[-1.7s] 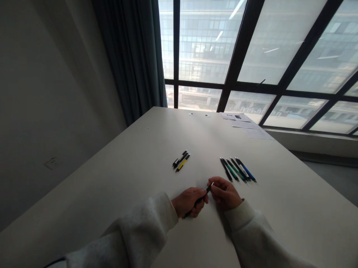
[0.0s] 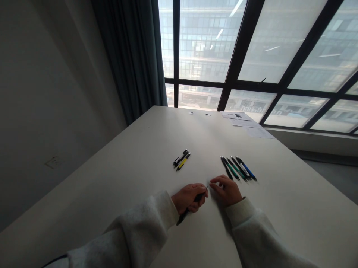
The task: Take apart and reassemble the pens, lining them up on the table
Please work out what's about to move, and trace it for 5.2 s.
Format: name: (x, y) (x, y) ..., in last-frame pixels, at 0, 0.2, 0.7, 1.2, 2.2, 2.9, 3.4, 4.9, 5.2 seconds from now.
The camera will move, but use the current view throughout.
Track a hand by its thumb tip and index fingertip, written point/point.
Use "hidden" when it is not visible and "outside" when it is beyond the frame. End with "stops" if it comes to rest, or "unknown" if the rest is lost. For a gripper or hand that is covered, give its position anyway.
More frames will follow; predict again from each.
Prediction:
black pen (barrel): (191, 205) (191, 206) (191, 206) (191, 206) (191, 206) (191, 206) (191, 206) (189, 214) (189, 212)
thin ink refill: hidden hidden hidden hidden (207, 187) (207, 188) (207, 187) (198, 185) (200, 187)
left hand: (206, 188)/(207, 195) (207, 188)/(206, 194) (207, 187)/(207, 194) (207, 188)/(208, 195) (207, 189)/(206, 196) (207, 189)/(206, 195) (207, 188)/(206, 195) (211, 198)/(210, 205) (212, 198)/(210, 205)
right hand: (212, 183)/(211, 183) (211, 186)/(209, 185) (212, 185)/(210, 183) (209, 186)/(209, 189) (215, 179)/(216, 181) (214, 181)/(213, 182) (217, 176)/(215, 176) (204, 188)/(206, 188) (205, 193)/(207, 194)

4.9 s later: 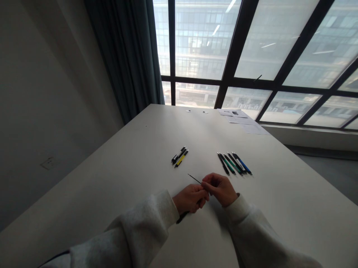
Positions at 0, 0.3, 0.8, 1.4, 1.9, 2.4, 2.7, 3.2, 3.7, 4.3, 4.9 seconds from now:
black pen (barrel): (188, 208) (187, 206) (179, 194) (193, 190) (191, 189) (193, 187) (193, 187) (193, 187) (191, 188) (185, 182) (191, 188)
thin ink refill: (196, 180) (198, 182) (201, 180) (201, 180) (202, 181) (203, 182) (203, 182) (203, 182) (203, 182) (201, 185) (208, 169)
left hand: (209, 192)/(207, 199) (209, 192)/(208, 199) (192, 174)/(195, 174) (195, 175)/(193, 173) (196, 173)/(197, 172) (184, 179)/(174, 181) (184, 179)/(175, 180) (185, 178)/(176, 180) (196, 188)/(195, 180) (190, 184)/(189, 181) (194, 181)/(195, 184)
right hand: (201, 183)/(204, 184) (202, 187)/(205, 189) (205, 188)/(204, 190) (205, 186)/(205, 191) (205, 182)/(208, 189) (225, 179)/(234, 183) (224, 180)/(234, 183) (221, 180)/(231, 184) (203, 191)/(210, 193) (207, 193)/(207, 196) (207, 178)/(208, 182)

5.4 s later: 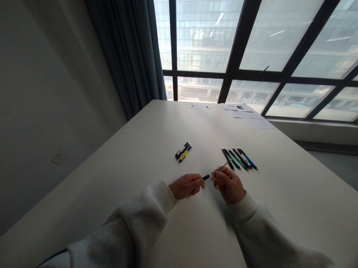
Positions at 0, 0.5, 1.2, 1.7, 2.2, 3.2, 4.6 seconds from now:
thin ink refill: (222, 167) (219, 168) (205, 165) (204, 164) (207, 167) (211, 172) hidden
tiny pen spring: (215, 174) (215, 174) (215, 174) (214, 173) (217, 166) (214, 171) (211, 175)
left hand: (204, 180)/(203, 188) (203, 178)/(203, 190) (198, 172)/(202, 185) (197, 170)/(200, 182) (199, 172)/(201, 184) (204, 178)/(203, 189) (204, 179)/(204, 190)

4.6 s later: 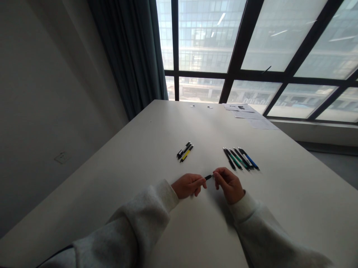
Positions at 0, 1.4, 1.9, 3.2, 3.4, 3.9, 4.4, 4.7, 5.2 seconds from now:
left hand: (206, 179)/(206, 189) (205, 178)/(205, 187) (205, 179)/(206, 188) (206, 180)/(206, 189) (207, 181)/(207, 190) (209, 187)/(208, 194) stops
right hand: (215, 174)/(215, 175) (212, 178)/(210, 178) (217, 173)/(214, 170) (211, 180)/(210, 176) (211, 181)/(210, 177) (212, 180)/(216, 192) (212, 178)/(218, 189) stops

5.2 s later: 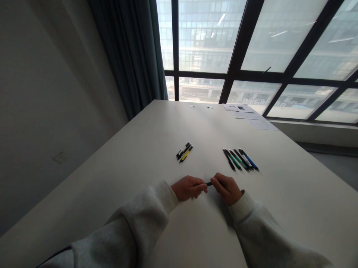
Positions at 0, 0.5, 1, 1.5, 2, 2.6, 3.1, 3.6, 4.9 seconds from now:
black pen (barrel): (199, 187) (199, 187) (200, 185) (198, 176) (204, 172) (224, 159) stops
small metal pen tip: hidden hidden hidden (198, 157) (196, 154) (216, 148) (220, 149) (221, 149) hidden
yellow and black pen: (186, 155) (186, 155) (186, 155) (186, 155) (186, 155) (186, 155) (186, 155) (186, 156) (202, 164)
left hand: (207, 186)/(207, 194) (207, 186)/(206, 195) (208, 188)/(206, 192) (201, 173)/(204, 172) (199, 170)/(199, 168) (183, 165)/(184, 161) (183, 165)/(184, 161) (183, 164)/(182, 162) (189, 161)/(189, 160)
right hand: (212, 179)/(217, 188) (211, 180)/(215, 188) (212, 175)/(217, 188) (202, 190)/(203, 192) (207, 183)/(208, 186) (229, 168)/(229, 168) (228, 168)/(232, 173) (228, 167)/(233, 173) (219, 169)/(218, 167)

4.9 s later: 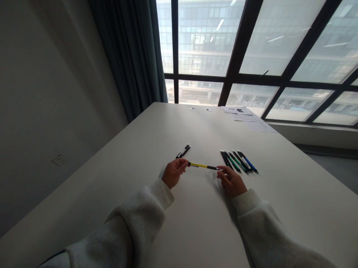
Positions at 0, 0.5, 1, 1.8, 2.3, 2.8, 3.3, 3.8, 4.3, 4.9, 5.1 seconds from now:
yellow and black pen: (201, 166) (203, 170) (203, 172) (203, 169) (202, 169) (195, 178) (196, 181) stops
left hand: (189, 163)/(188, 163) (190, 164)/(189, 164) (191, 164)/(186, 174) (190, 165)/(188, 168) (188, 166)/(189, 164) (206, 183)/(204, 177) (206, 186)/(204, 180) (206, 186)/(202, 183) (203, 184)/(199, 183) stops
right hand: (218, 172)/(217, 169) (219, 174)/(216, 184) (223, 169)/(219, 188) (217, 174)/(218, 173) (218, 176)/(218, 175) (212, 178)/(213, 187) (210, 178)/(212, 190) (210, 179)/(213, 189) (209, 182)/(208, 180) (209, 179)/(210, 184) (208, 183)/(209, 181)

